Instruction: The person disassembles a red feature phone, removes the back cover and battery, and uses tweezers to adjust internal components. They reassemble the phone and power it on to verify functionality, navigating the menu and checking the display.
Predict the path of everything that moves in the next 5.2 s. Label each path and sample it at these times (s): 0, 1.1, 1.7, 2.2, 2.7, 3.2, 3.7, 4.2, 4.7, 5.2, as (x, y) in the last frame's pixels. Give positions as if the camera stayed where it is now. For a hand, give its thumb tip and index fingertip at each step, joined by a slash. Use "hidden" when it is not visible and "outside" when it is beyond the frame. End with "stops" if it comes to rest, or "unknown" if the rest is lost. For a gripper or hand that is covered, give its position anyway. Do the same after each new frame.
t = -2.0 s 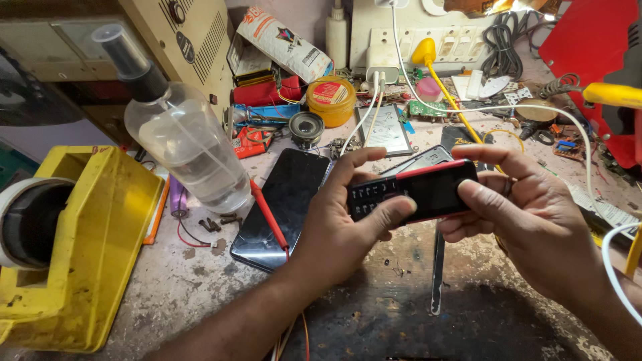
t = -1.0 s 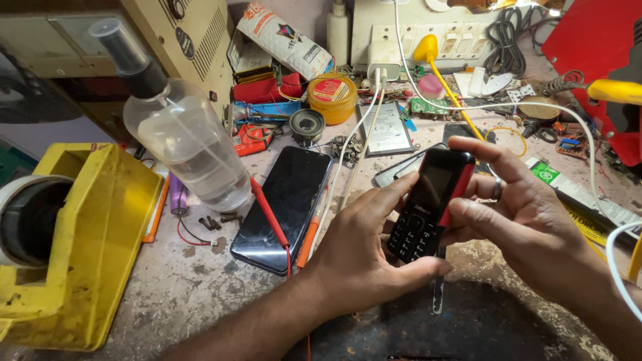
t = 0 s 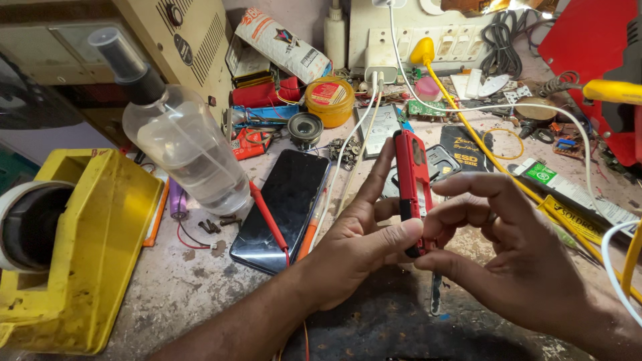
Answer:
black feature phone body: (404, 201) (409, 214) (419, 228) (413, 229) (412, 224) (416, 238) (404, 222) stops
red phone housing frame: (416, 193) (415, 204) (433, 217) (421, 235) (424, 232) (423, 240) (419, 230) (426, 222) stops
left hand: (412, 224)/(387, 145) (426, 249)/(380, 144) (421, 258)/(430, 174) (419, 223)/(421, 225) (417, 232)/(415, 222) (412, 212)/(415, 229) (421, 238)/(414, 221) (425, 239)/(421, 209) stops
right hand: (428, 267)/(442, 193) (447, 277)/(434, 206) (468, 223)/(473, 154) (446, 215)/(434, 211) (441, 235)/(429, 228) (446, 223)/(433, 222) (436, 241)/(421, 226) (443, 232)/(450, 198) (442, 229)/(450, 197) (437, 232)/(445, 200)

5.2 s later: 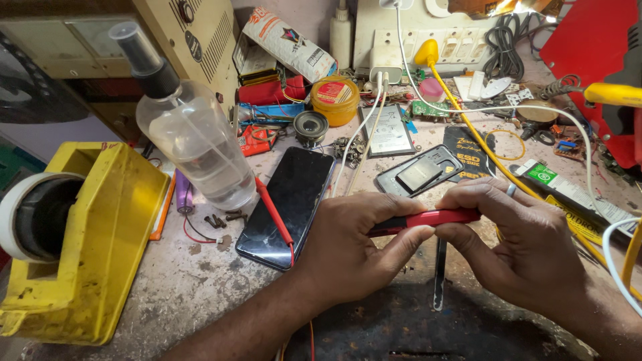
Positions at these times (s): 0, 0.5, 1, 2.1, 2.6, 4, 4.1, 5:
black feature phone body: (409, 221) (420, 224) (389, 196) (402, 208) (390, 204) (398, 186) (389, 185) (391, 191)
red phone housing frame: (425, 220) (430, 220) (384, 182) (401, 199) (393, 191) (396, 184) (386, 183) (387, 190)
black metal tweezers: (440, 267) (440, 267) (440, 267) (440, 267) (440, 267) (440, 267) (440, 267) (564, 156)
left hand: (425, 235)/(421, 208) (421, 227)/(437, 203) (402, 200)/(360, 134) (423, 256)/(363, 144) (413, 237)/(355, 132) (396, 187)/(351, 144) (385, 187)/(358, 147) (398, 195)/(394, 167)
right hand: (438, 232)/(446, 200) (450, 208)/(449, 161) (430, 247)/(421, 204) (443, 274)/(437, 247) (435, 275)/(443, 217) (455, 213)/(448, 177) (448, 203)/(438, 173) (490, 179)/(517, 151)

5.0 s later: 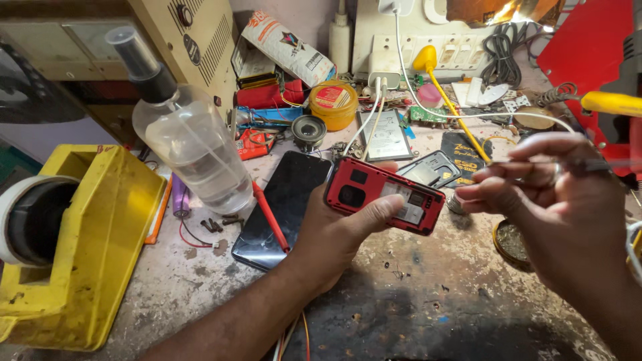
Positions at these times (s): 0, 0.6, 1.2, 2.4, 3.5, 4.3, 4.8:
black feature phone body: (389, 197) (394, 202) (406, 224) (378, 206) (397, 226) (385, 221) (423, 260)
red phone housing frame: (385, 196) (391, 200) (405, 220) (384, 199) (445, 183) (427, 201) (411, 196)
black metal tweezers: (562, 165) (563, 239) (529, 166) (465, 268) stops
left hand: (396, 201)/(393, 172) (401, 210)/(399, 176) (418, 252)/(421, 189) (363, 180)/(353, 144) (407, 237)/(414, 176) (372, 177)/(407, 193) (428, 234)/(440, 237)
right hand: (488, 186)/(514, 157) (471, 223)/(480, 211) (484, 196)/(486, 178) (433, 249)/(435, 202) (522, 209)/(512, 185) (443, 254)/(441, 231) (471, 227)/(448, 196)

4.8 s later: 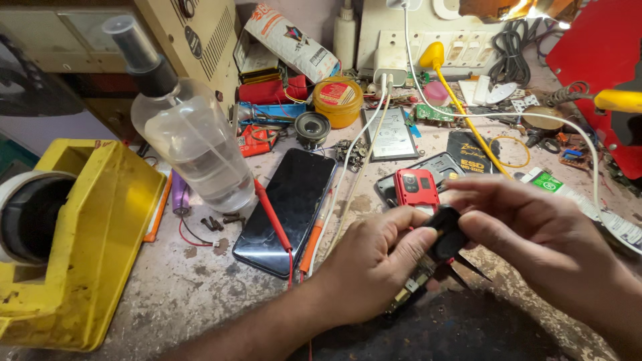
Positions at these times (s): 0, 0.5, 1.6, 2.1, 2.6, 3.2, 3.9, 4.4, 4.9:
black feature phone body: (426, 261) (429, 250) (429, 266) (426, 282) (427, 269) (429, 264) (429, 261) (430, 269) (429, 269)
left hand: (432, 235)/(444, 238) (432, 245)/(434, 234) (433, 252)/(430, 247) (428, 252)/(429, 253) (421, 215)/(437, 235) (417, 210)/(426, 230) (412, 209)/(423, 226) (421, 225)/(431, 228) (428, 234)/(434, 231)
right hand: (476, 228)/(452, 196) (471, 219)/(449, 214) (467, 217)/(448, 219) (455, 235)/(443, 230) (463, 220)/(443, 208) (473, 202)/(440, 190) (455, 239)/(441, 194) (464, 229)/(438, 208) (463, 234)/(446, 219)

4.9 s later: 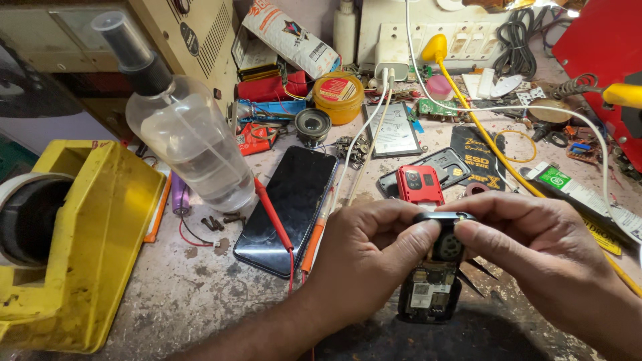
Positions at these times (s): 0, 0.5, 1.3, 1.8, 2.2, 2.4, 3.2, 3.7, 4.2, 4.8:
black feature phone body: (433, 267) (432, 260) (439, 282) (441, 271) (434, 255) (432, 255) (448, 262) (452, 266) (444, 264) (381, 212)
left hand: (432, 232)/(437, 228) (419, 209)/(429, 218) (437, 253)/(443, 245) (436, 235)/(446, 225) (412, 207)/(425, 218) (410, 207)/(422, 219) (400, 202)/(430, 223) (402, 205)/(427, 232) (405, 211)/(426, 233) (360, 163)/(375, 172)
right hand: (467, 230)/(450, 216) (466, 218)/(435, 202) (466, 222)/(446, 216) (475, 203)/(448, 202) (461, 216)/(435, 216) (473, 205)/(448, 211) (468, 215)/(441, 209) (472, 216)/(451, 210) (463, 220)/(445, 220) (478, 191)/(475, 167)

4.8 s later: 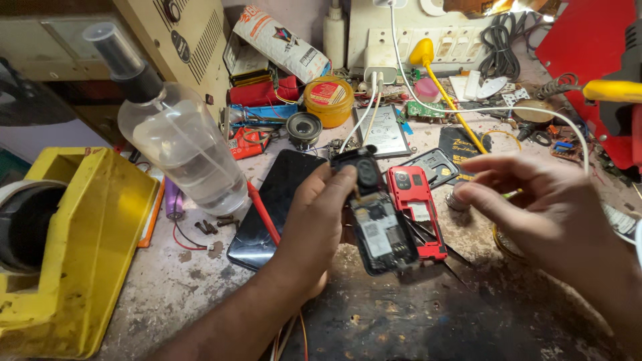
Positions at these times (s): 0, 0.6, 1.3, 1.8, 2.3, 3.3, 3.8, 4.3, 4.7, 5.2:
black feature phone body: (373, 213) (366, 203) (395, 216) (403, 218) (429, 233) (442, 194) (428, 213) (436, 197) (444, 218) (434, 209)
red phone housing frame: (416, 213) (421, 210) (407, 202) (405, 213) (429, 238) (443, 206) (436, 225) (436, 209) (454, 224) (419, 216)
left hand: (352, 165)/(367, 173) (347, 165)/(370, 169) (378, 210)/(396, 169) (409, 209)/(419, 189) (438, 248)/(436, 231) (411, 220)/(409, 177) (425, 230)/(423, 203) (415, 219)/(421, 192) (424, 242)/(423, 224) (424, 229)/(422, 197)
right hand: (467, 190)/(464, 167) (415, 245)/(432, 184) (404, 254)/(429, 176) (401, 277)/(422, 187) (463, 225)/(457, 200) (470, 198)/(456, 181) (459, 224)/(453, 196) (458, 217)/(454, 173) (454, 232)/(454, 198) (478, 212)/(458, 190)

